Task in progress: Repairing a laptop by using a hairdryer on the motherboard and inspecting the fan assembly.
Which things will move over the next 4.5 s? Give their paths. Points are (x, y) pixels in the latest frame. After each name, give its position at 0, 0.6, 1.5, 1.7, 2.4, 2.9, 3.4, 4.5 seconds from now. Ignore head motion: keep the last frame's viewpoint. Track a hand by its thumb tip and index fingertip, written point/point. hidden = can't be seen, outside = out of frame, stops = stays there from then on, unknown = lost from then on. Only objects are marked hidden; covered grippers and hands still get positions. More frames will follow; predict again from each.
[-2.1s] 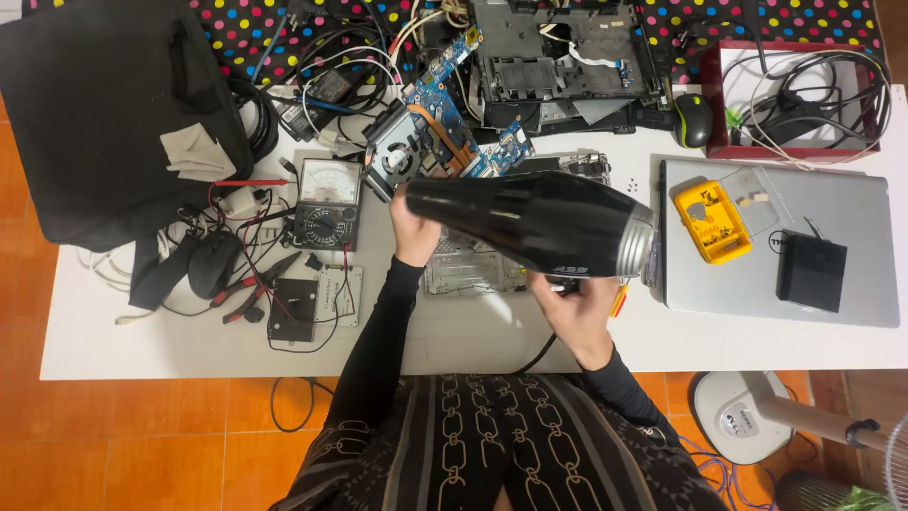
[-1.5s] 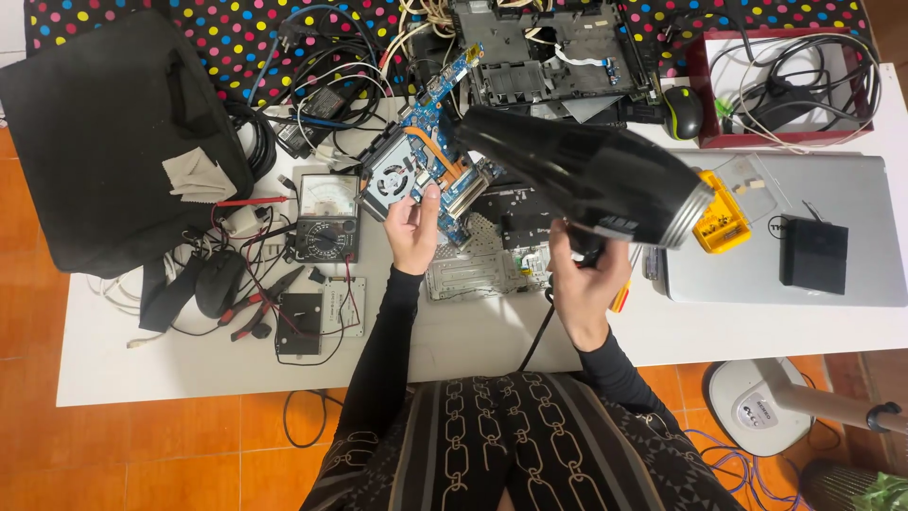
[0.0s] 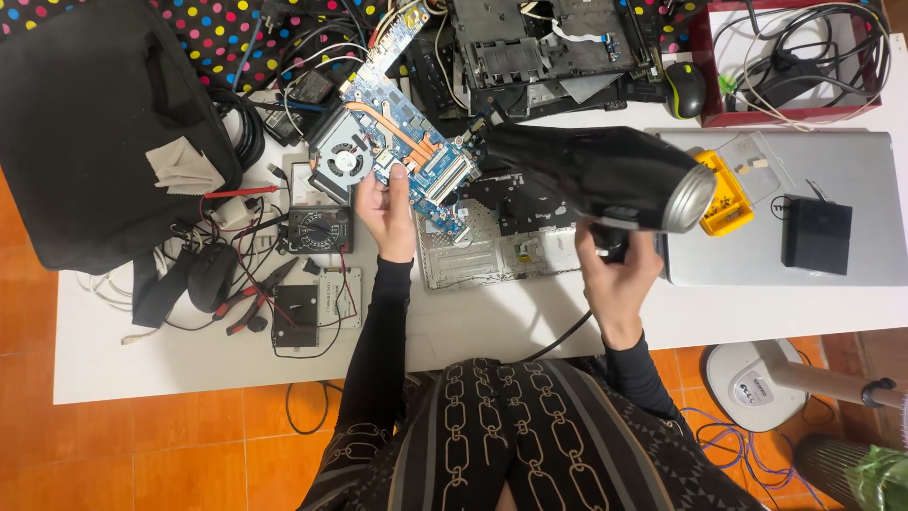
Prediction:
black hairdryer: (603, 176) (558, 213) (549, 194) (536, 194) (557, 159) (619, 136) (582, 169) (653, 205)
blue laptop motherboard with fan: (394, 139) (379, 133) (402, 134) (407, 129) (421, 151) (429, 150) (414, 151) (390, 190)
left hand: (398, 172)/(395, 161) (378, 163)/(380, 156) (408, 197)/(391, 160) (421, 197)/(415, 170) (422, 181)/(424, 174) (424, 181)/(426, 176) (410, 179)/(416, 170) (368, 184)/(430, 173)
right hand: (581, 228)/(601, 215) (557, 261)/(571, 252) (542, 246)/(557, 228) (527, 246)/(536, 229) (537, 213)/(555, 203) (572, 193)/(589, 184) (553, 218)/(569, 209) (604, 249)/(620, 239)

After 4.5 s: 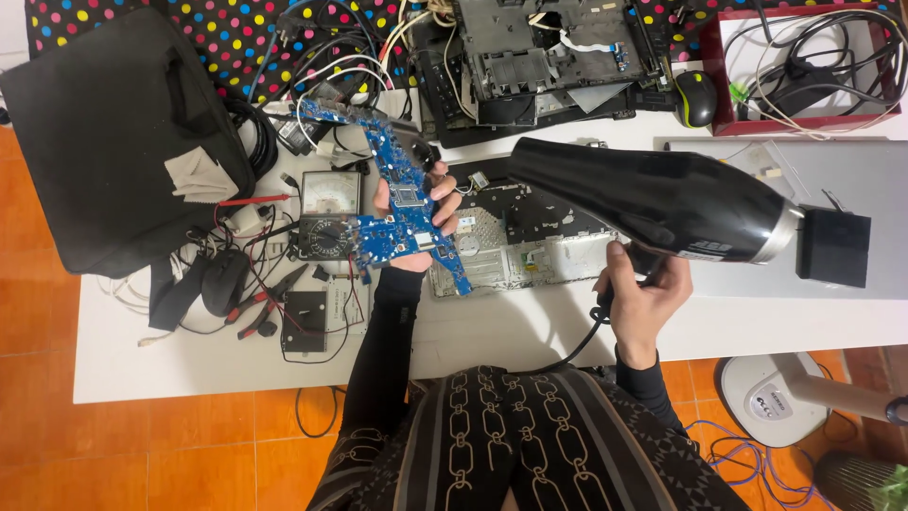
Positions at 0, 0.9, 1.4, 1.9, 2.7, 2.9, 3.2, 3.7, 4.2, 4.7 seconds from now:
black hairdryer: (664, 202) (550, 264) (561, 230) (552, 203) (612, 182) (595, 196) (593, 208) (593, 243) (524, 51) (339, 9)
blue laptop motherboard with fan: (400, 187) (404, 188) (413, 226) (435, 241) (405, 224) (407, 223) (410, 227) (381, 214) (273, 284) (293, 333)
left hand: (379, 181)/(439, 171) (381, 196)/(469, 150) (387, 225)/(480, 182) (417, 245)/(472, 228) (376, 238)/(488, 187) (376, 237)/(485, 183) (378, 236)/(484, 180) (351, 235)/(455, 165) (256, 334)/(333, 213) (262, 378)/(334, 268)
right hand: (614, 246)/(630, 236) (546, 306)/(554, 285) (540, 273)/(567, 243) (525, 253)/(536, 242) (579, 236)/(596, 229) (572, 250)/(587, 240) (574, 254)/(589, 248) (582, 290)/(591, 285) (517, 121)/(517, 101) (343, 42)/(349, 44)

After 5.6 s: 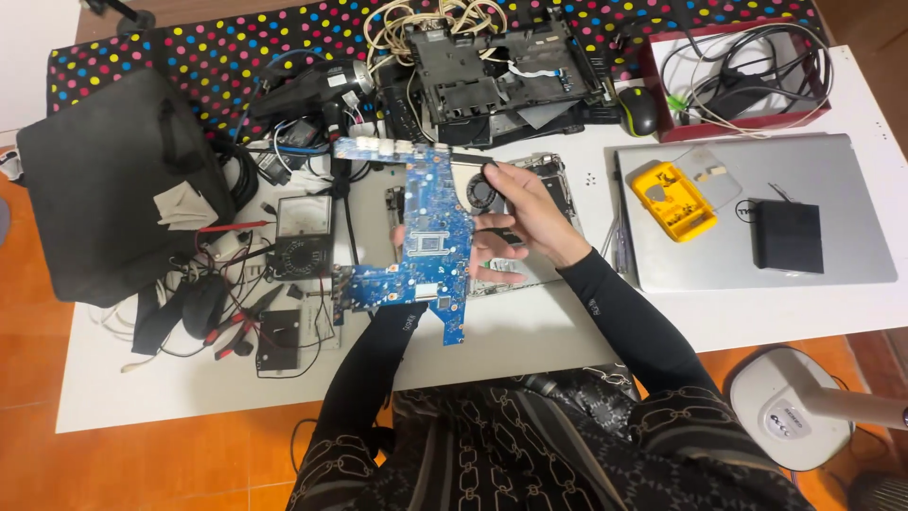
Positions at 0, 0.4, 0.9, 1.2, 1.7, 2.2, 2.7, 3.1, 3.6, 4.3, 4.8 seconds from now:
blue laptop motherboard with fan: (430, 230) (472, 248) (450, 227) (457, 223) (466, 221) (467, 226) (462, 228) stops
left hand: (389, 237)/(506, 228) (436, 249)/(510, 234) (411, 225)/(496, 222) (423, 225)/(499, 215) (438, 224)/(500, 214) (440, 227)/(497, 221) (435, 227)/(499, 224) (431, 228)/(500, 220) (430, 225)/(500, 221) stops
right hand: (491, 172)/(472, 185) (530, 183)/(510, 188) (555, 160)/(549, 143) (536, 182)/(526, 157) (525, 195)/(515, 171) (522, 199)/(514, 173) (523, 201)/(514, 174) (526, 200)/(520, 182) (531, 191)/(524, 171) (525, 196)/(518, 173) (525, 198)/(516, 177)

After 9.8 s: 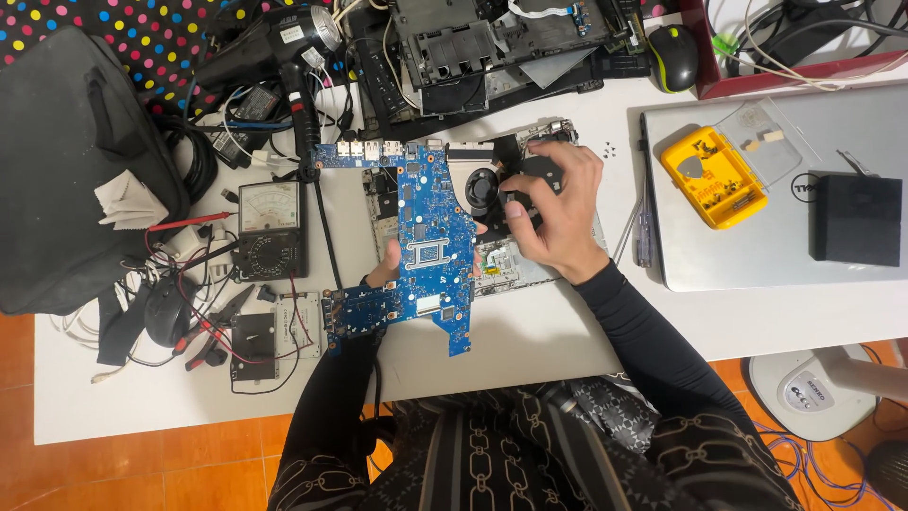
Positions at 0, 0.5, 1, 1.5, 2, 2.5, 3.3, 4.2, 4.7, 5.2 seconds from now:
right hand: (508, 205)/(507, 183) (516, 206)/(510, 188) (514, 208)/(507, 187) (513, 209)/(504, 187) (507, 210)/(498, 189) (496, 224)/(480, 204) (502, 210)/(490, 185) stops

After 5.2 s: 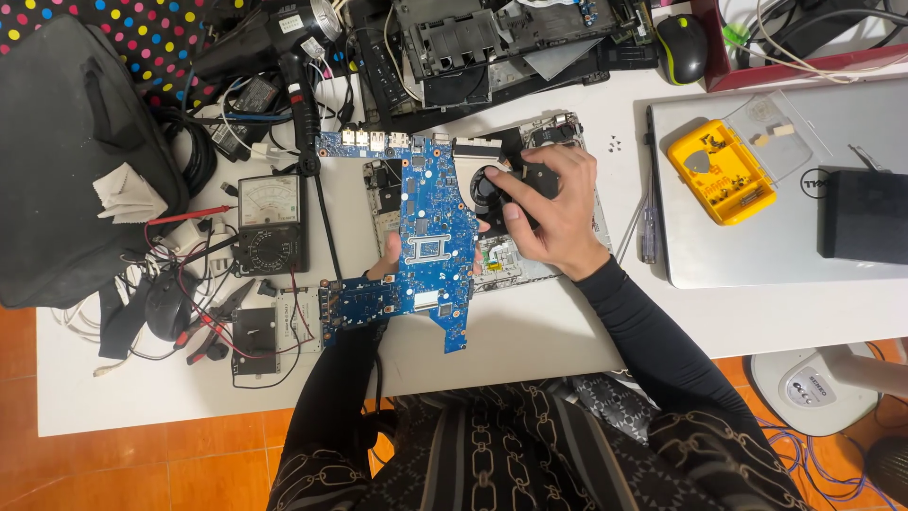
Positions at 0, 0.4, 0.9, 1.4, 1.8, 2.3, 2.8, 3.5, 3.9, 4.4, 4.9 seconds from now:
right hand: (510, 204)/(499, 178) (513, 203)/(502, 178) (513, 206)/(502, 182) (517, 203)/(512, 184) (512, 207)/(500, 180) (515, 202)/(509, 184) (517, 203)/(510, 188) (517, 206)/(510, 188) (522, 203)/(518, 190) stops

